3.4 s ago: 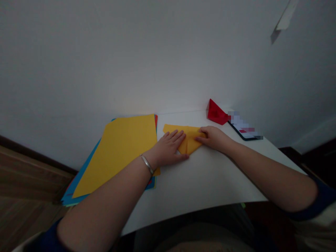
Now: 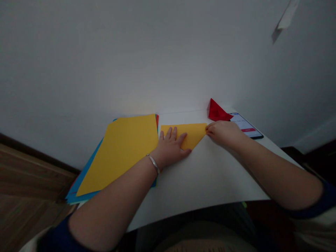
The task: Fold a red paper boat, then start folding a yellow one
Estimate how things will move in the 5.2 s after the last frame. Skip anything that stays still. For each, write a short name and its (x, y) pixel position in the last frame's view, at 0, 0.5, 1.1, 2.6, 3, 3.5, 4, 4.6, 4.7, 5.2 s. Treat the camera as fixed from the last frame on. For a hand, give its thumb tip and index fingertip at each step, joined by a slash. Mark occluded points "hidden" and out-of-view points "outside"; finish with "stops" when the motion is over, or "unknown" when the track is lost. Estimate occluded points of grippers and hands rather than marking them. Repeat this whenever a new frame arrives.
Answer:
folded yellow paper: (187, 135) (188, 135) (188, 132) (184, 127) (184, 126) (184, 128) (184, 129) (184, 128) (184, 126) (191, 126)
left hand: (191, 149)/(185, 133) (191, 150)/(185, 133) (194, 153)/(192, 144) (174, 128)/(173, 131) (173, 128)/(174, 131) (176, 133)/(176, 135) (174, 132)/(176, 133) (174, 131)/(176, 132) (175, 133)/(176, 134) (173, 136)/(173, 137)
right hand: (208, 131)/(208, 133) (204, 134)/(203, 135) (196, 143)/(196, 142) (210, 128)/(208, 128) (208, 124)/(205, 122) (208, 127)/(207, 127) (203, 129)/(201, 129) (202, 128)/(199, 124) (203, 127)/(200, 128) (208, 124)/(204, 124)

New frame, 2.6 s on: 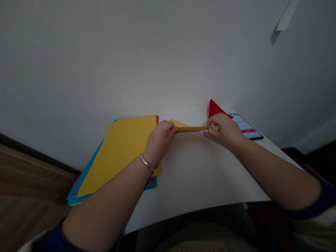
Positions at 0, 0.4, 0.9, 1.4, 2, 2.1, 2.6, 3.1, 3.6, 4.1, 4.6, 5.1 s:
folded yellow paper: (185, 127) (185, 126) (185, 129) (185, 129) (184, 128) (185, 127) (191, 127) (191, 126) (200, 119) (189, 135) stops
left hand: (175, 129)/(174, 132) (174, 129)/(174, 131) (177, 133)/(177, 135) (175, 133)/(177, 134) (175, 132)/(177, 133) (176, 133)/(177, 134) (173, 137)/(174, 138) (178, 134)/(175, 137) (173, 128)/(174, 130) (181, 139)/(189, 132) (183, 150)/(189, 143) (189, 151)/(188, 141)
right hand: (210, 129)/(209, 128) (208, 125)/(205, 122) (209, 128)/(207, 127) (204, 130)/(202, 130) (203, 129)/(199, 125) (204, 127)/(201, 128) (209, 125)/(205, 125) (210, 123)/(206, 123) (203, 127)/(202, 115) (205, 130)/(201, 129) (200, 144)/(195, 144) (199, 147)/(193, 148)

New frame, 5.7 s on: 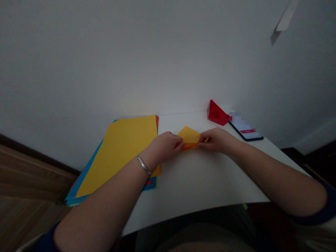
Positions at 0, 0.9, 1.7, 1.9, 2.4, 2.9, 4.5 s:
left hand: (184, 145)/(181, 148) (183, 143)/(177, 141) (179, 140)/(184, 137) (180, 140)/(185, 137) (182, 143)/(192, 139) (182, 147)/(195, 145) (187, 149)/(193, 143)
right hand: (198, 145)/(200, 146) (200, 136)/(203, 136) (200, 136)/(203, 137) (201, 137)/(202, 136) (201, 135)/(201, 133) (210, 133)/(207, 131) (221, 132)/(221, 135)

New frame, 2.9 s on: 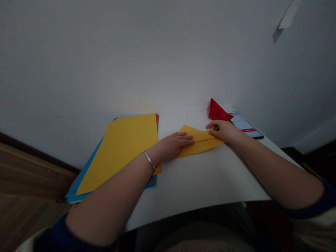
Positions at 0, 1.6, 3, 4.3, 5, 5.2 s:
folded yellow paper: (193, 141) (193, 140) (189, 136) (190, 135) (190, 136) (190, 132)
left hand: (182, 145)/(195, 143) (187, 147)/(193, 141) (175, 147)/(174, 151) (182, 140)/(179, 132) (178, 140)/(176, 122) (179, 135)/(169, 118)
right hand: (210, 131)/(207, 129) (222, 130)/(221, 133) (205, 136)/(208, 138) (204, 132)/(212, 129) (204, 125)/(206, 125) (206, 122)/(207, 115)

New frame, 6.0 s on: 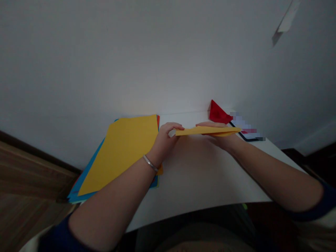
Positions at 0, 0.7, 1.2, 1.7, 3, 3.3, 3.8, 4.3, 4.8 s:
folded yellow paper: (204, 131) (199, 139) (194, 138) (189, 136) (191, 138) stops
left hand: (182, 132)/(182, 130) (168, 130)/(174, 123) (201, 161)/(196, 141) (183, 146)/(183, 140) (181, 144)/(178, 145) (186, 144)/(184, 145) (183, 143)/(180, 145) (181, 144)/(178, 140) (182, 145)/(181, 144)
right hand: (200, 134)/(197, 127) (206, 132)/(198, 130) (200, 143)/(200, 136) (202, 144)/(194, 136) (208, 139)/(212, 141) (200, 142)/(194, 138) (198, 140)/(198, 140) (195, 139)/(195, 139) (197, 140)/(197, 140)

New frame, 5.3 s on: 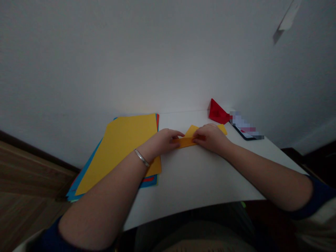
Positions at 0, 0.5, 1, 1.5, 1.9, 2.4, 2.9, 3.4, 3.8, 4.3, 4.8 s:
left hand: (178, 144)/(183, 137) (174, 144)/(183, 138) (182, 142)/(181, 145) (178, 143)/(184, 134) (183, 141)/(186, 139) (183, 144)/(183, 132) (182, 141)/(183, 134) (182, 141)/(183, 133) (182, 139)/(185, 134) (185, 143)/(192, 138) (190, 151)/(194, 139)
right hand: (194, 140)/(195, 139) (195, 140)/(195, 139) (196, 136)/(194, 132) (201, 135)/(201, 135) (204, 133)/(205, 131) (206, 134)/(211, 135) (206, 138)/(213, 140) (206, 136)/(212, 140) (205, 135)/(212, 139) (208, 133)/(213, 136) (209, 128)/(210, 125)

